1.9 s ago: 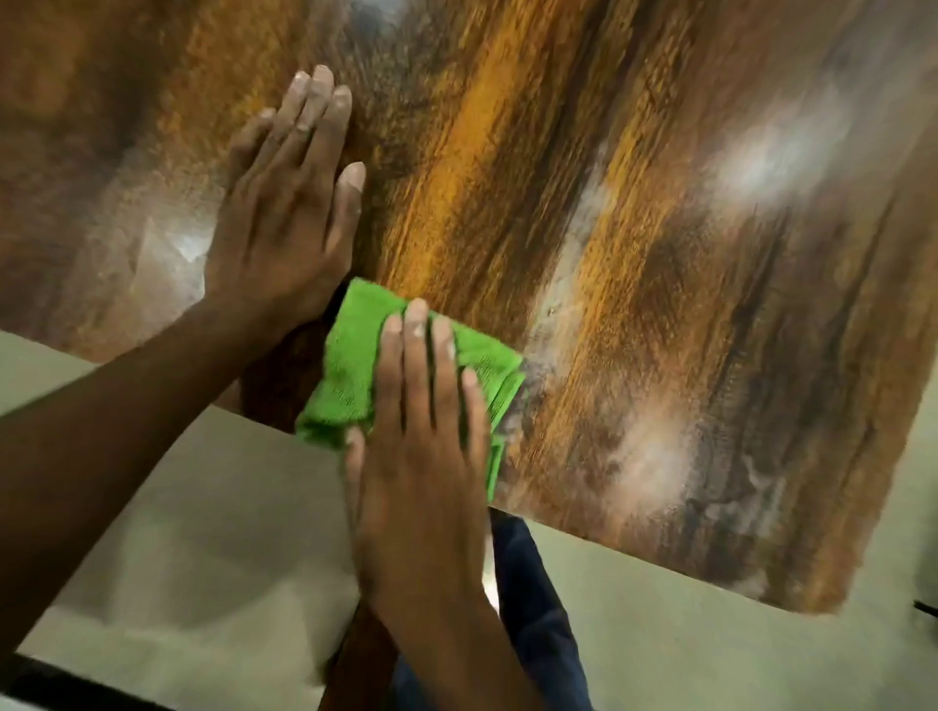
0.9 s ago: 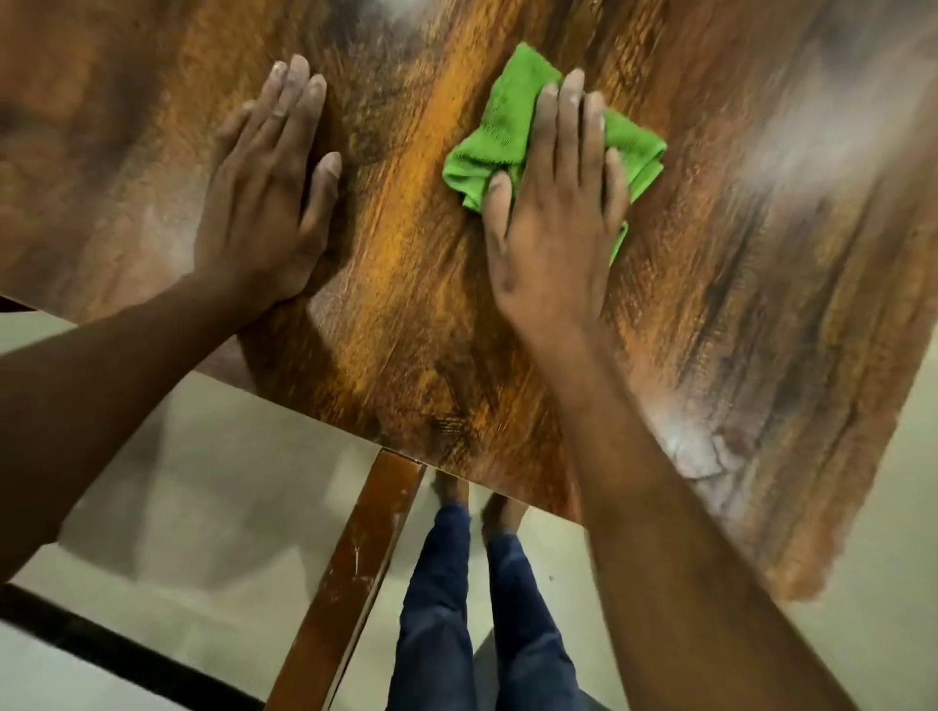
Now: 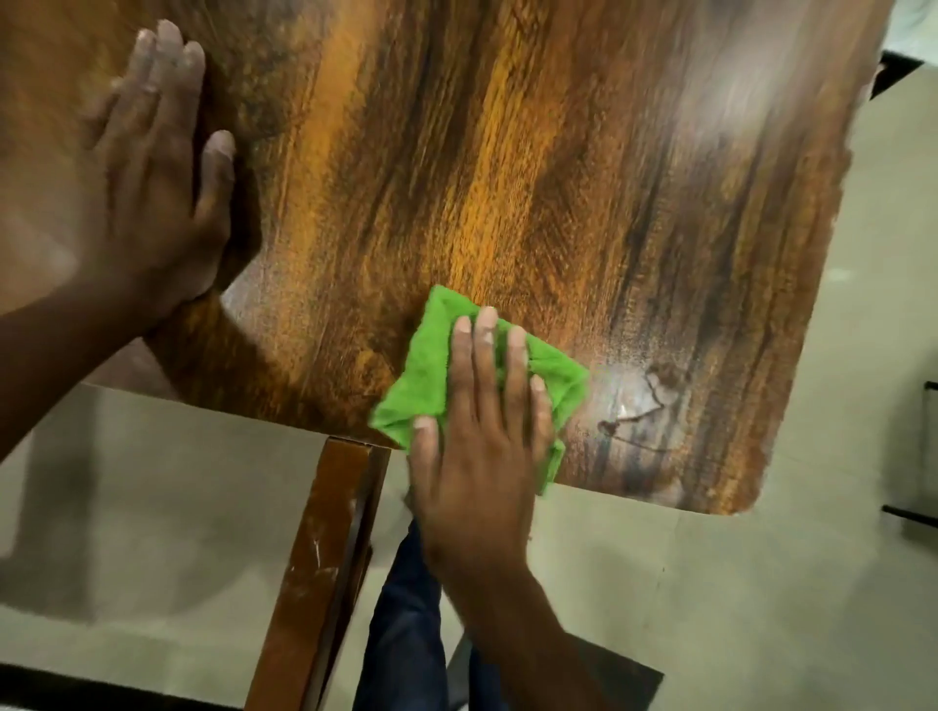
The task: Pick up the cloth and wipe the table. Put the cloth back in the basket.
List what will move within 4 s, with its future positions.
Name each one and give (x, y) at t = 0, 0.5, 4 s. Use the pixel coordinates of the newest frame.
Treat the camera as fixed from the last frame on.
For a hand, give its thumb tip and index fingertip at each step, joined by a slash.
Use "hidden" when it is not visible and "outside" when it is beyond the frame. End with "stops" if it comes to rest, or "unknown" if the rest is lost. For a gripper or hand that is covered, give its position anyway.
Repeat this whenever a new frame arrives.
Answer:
green cloth: (481, 388) (465, 363) hidden
right hand: (423, 412)/(472, 328) (430, 398)/(456, 309) unknown

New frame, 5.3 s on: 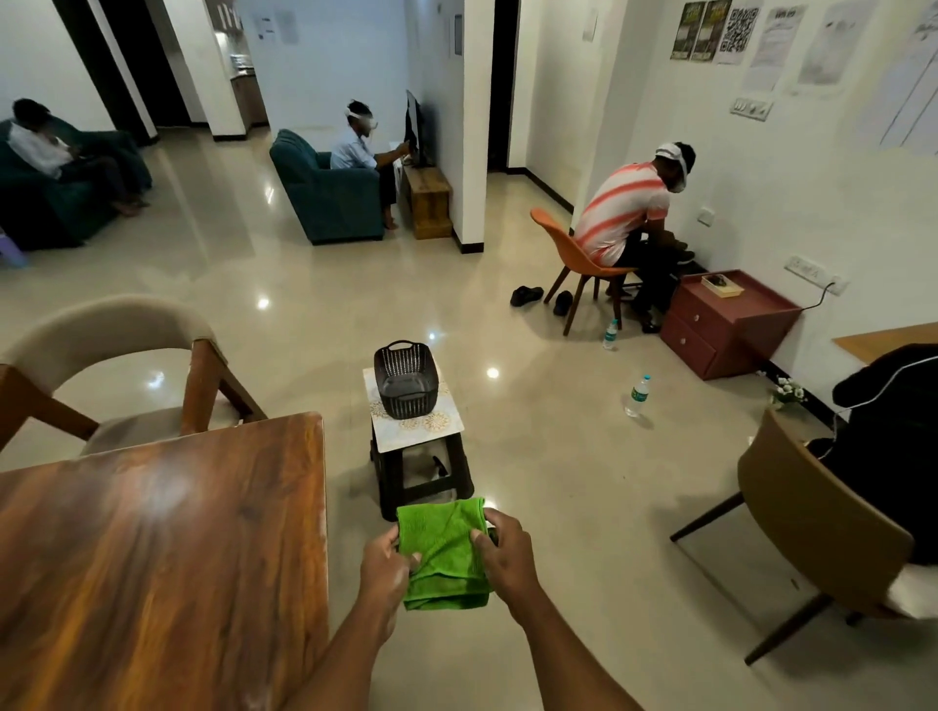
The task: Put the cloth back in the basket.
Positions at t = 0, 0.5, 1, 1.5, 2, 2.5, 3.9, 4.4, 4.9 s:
green cloth: (444, 554) (456, 490) (459, 427) (455, 362) (430, 341) (425, 320) (404, 381) (402, 364) (402, 364)
left hand: (414, 560)/(420, 529) (429, 496)/(437, 469) (439, 437)/(435, 415) (432, 376)/(426, 352) (407, 356)/(401, 338) (412, 330)/(408, 325) (391, 388)/(386, 377) (381, 374)/(369, 362) (377, 382)/(381, 385)
right hand: (474, 531)/(466, 521) (481, 467)/(477, 467) (483, 410)/(479, 411) (479, 352)/(471, 352) (441, 330)/(437, 328) (437, 310)/(433, 307) (419, 384)/(418, 372) (431, 358)/(437, 346) (433, 379)/(433, 372)

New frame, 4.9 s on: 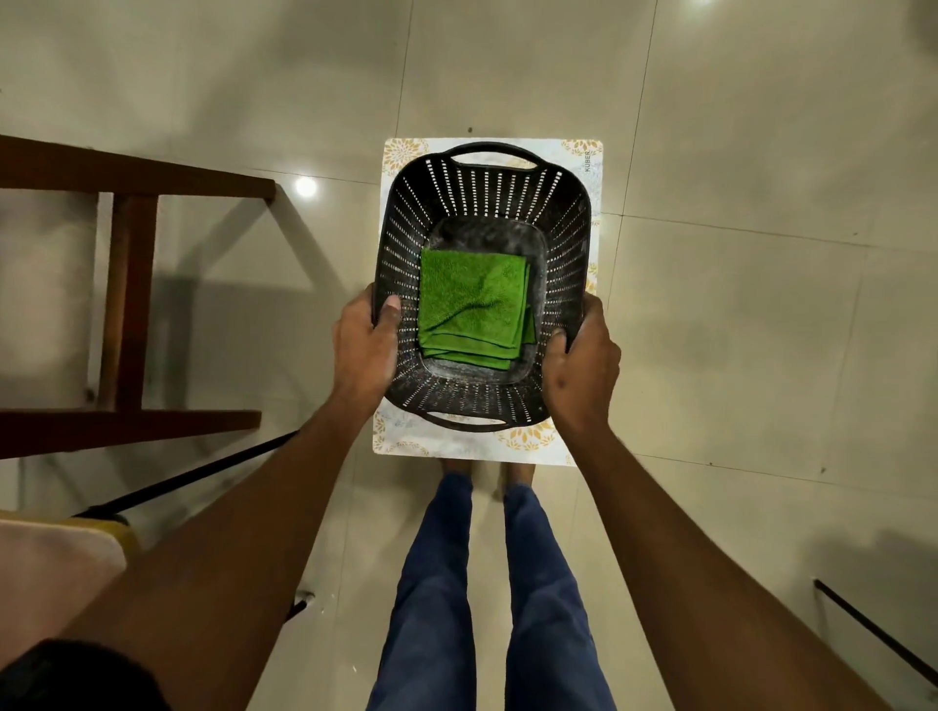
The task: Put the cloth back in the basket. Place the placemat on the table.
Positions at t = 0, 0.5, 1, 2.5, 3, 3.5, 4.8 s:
black plastic basket: (482, 289) (494, 278) (706, 258) (663, 290) (506, 291) (502, 322) hidden
white floral placemat: (488, 302) (488, 302) (488, 302) (310, 173) (239, 170) (151, 166) hidden
left hand: (393, 297)/(406, 301) (397, 284)/(411, 294) (425, 274)/(400, 256) (210, 244)/(207, 203) unknown
right hand: (566, 332)/(580, 296) (590, 320)/(594, 294) (766, 329)/(767, 328) (727, 349)/(723, 357) (591, 325)/(591, 313) (569, 330)/(603, 313) unknown

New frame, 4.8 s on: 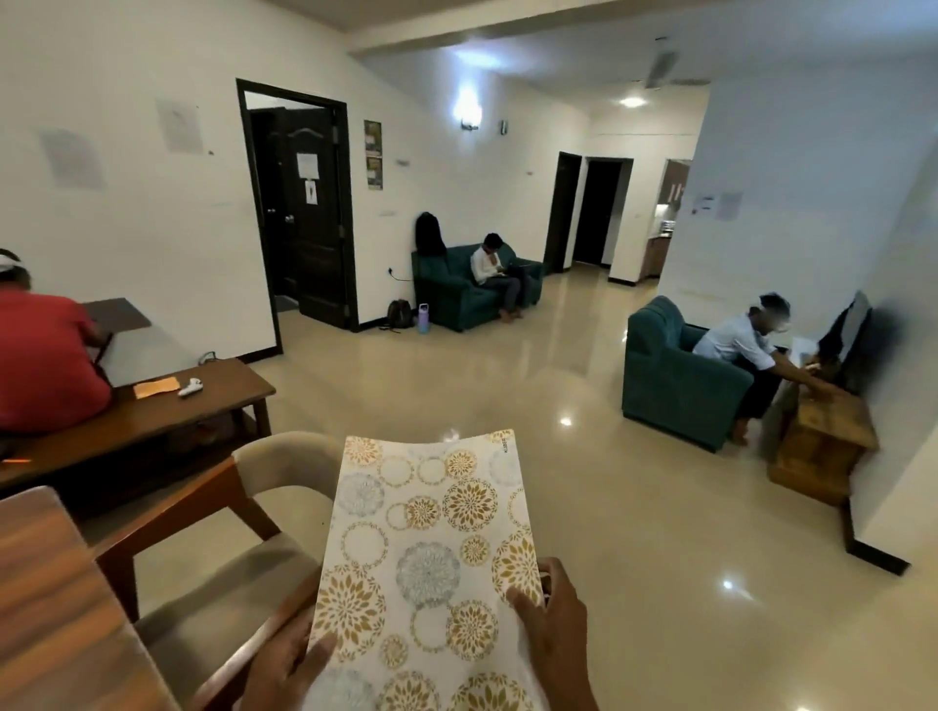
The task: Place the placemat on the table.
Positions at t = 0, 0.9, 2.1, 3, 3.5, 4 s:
white floral placemat: (428, 583) outside outside outside outside outside
left hand: (330, 641)/(341, 597) outside outside outside outside outside
right hand: (508, 590)/(523, 578) outside/(158, 678) (19, 602)/(47, 581) (81, 655)/(102, 634) outside outside

